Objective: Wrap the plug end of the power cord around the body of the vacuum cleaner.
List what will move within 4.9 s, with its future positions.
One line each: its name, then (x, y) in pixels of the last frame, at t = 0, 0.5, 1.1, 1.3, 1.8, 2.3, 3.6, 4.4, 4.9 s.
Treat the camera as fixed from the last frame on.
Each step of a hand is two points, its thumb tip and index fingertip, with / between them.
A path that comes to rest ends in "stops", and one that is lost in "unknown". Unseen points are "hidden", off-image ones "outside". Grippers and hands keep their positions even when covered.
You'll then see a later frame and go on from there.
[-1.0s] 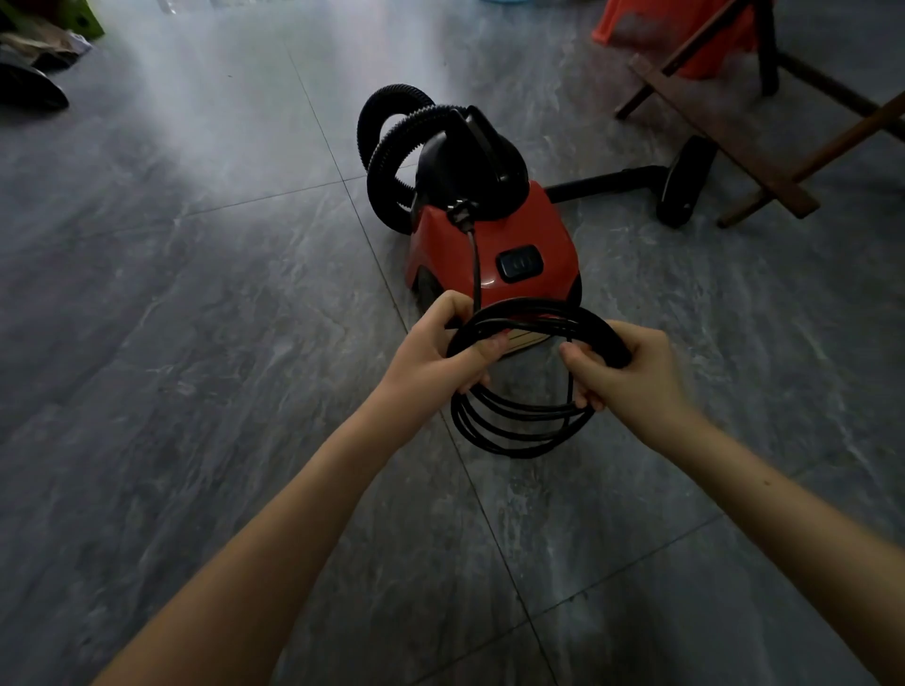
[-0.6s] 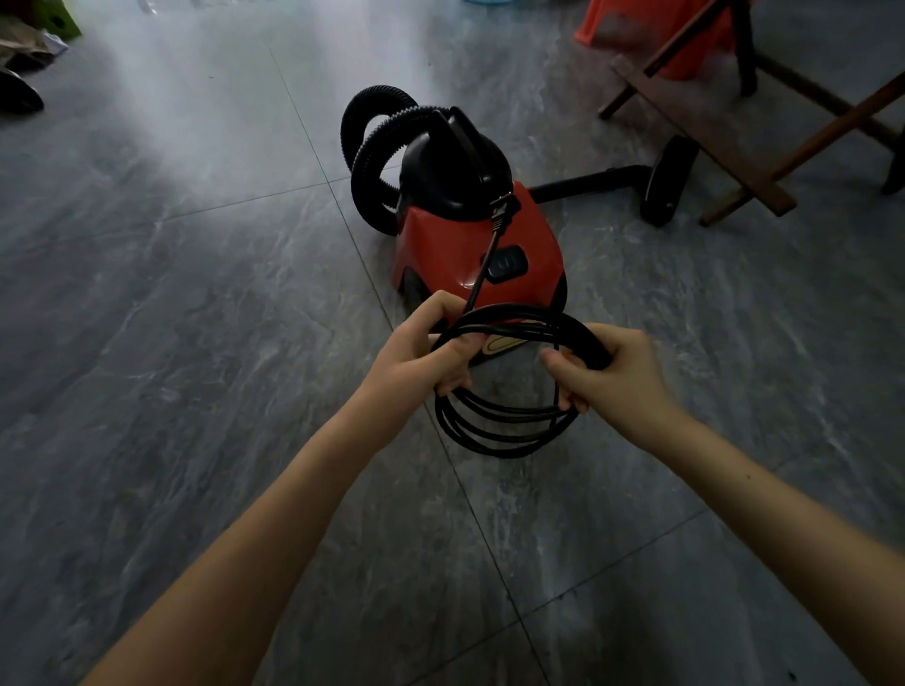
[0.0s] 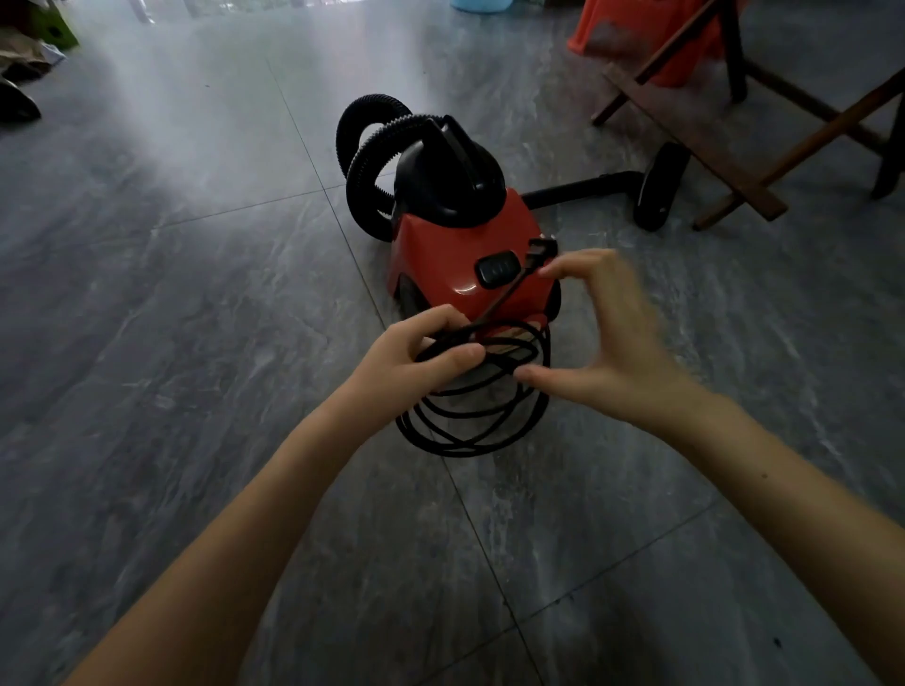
coiled black power cord: (474, 385) (484, 412) (480, 379) (477, 379) (491, 414) (508, 384) (510, 364) (504, 365) (501, 362)
left hand: (482, 348)/(477, 349) (515, 364)/(507, 350) (459, 346)/(461, 345) (456, 333)/(455, 348) (512, 389)/(494, 387) (486, 408)/(481, 337) (460, 335)/(469, 349) (471, 357)/(458, 334) (459, 349)/(464, 338)
right hand: (519, 369)/(542, 280) (510, 361)/(499, 363) (524, 340)/(516, 353) (528, 352)/(522, 360) (505, 396)/(509, 400) (534, 350)/(530, 370) (557, 312)/(539, 323) (546, 313)/(543, 326) (541, 311)/(541, 333)

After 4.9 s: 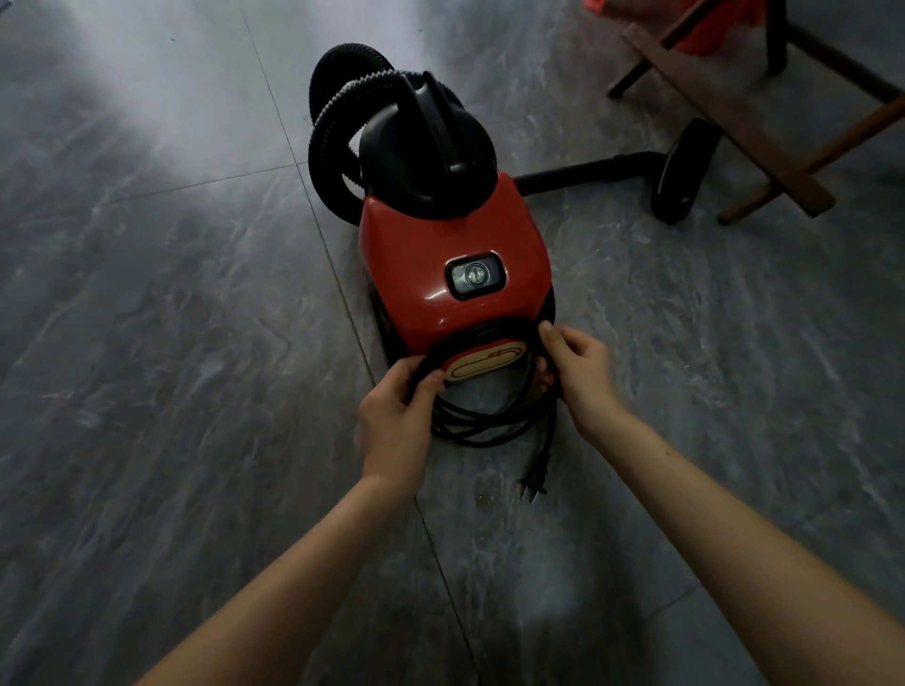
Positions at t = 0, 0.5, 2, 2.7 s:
left hand: (437, 372)/(443, 358) (435, 370)/(441, 358) (435, 386)/(426, 373) (421, 380)/(413, 369)
right hand: (539, 324)/(538, 352) (534, 337)/(522, 326) (537, 352)/(536, 340) (529, 358)/(526, 350)

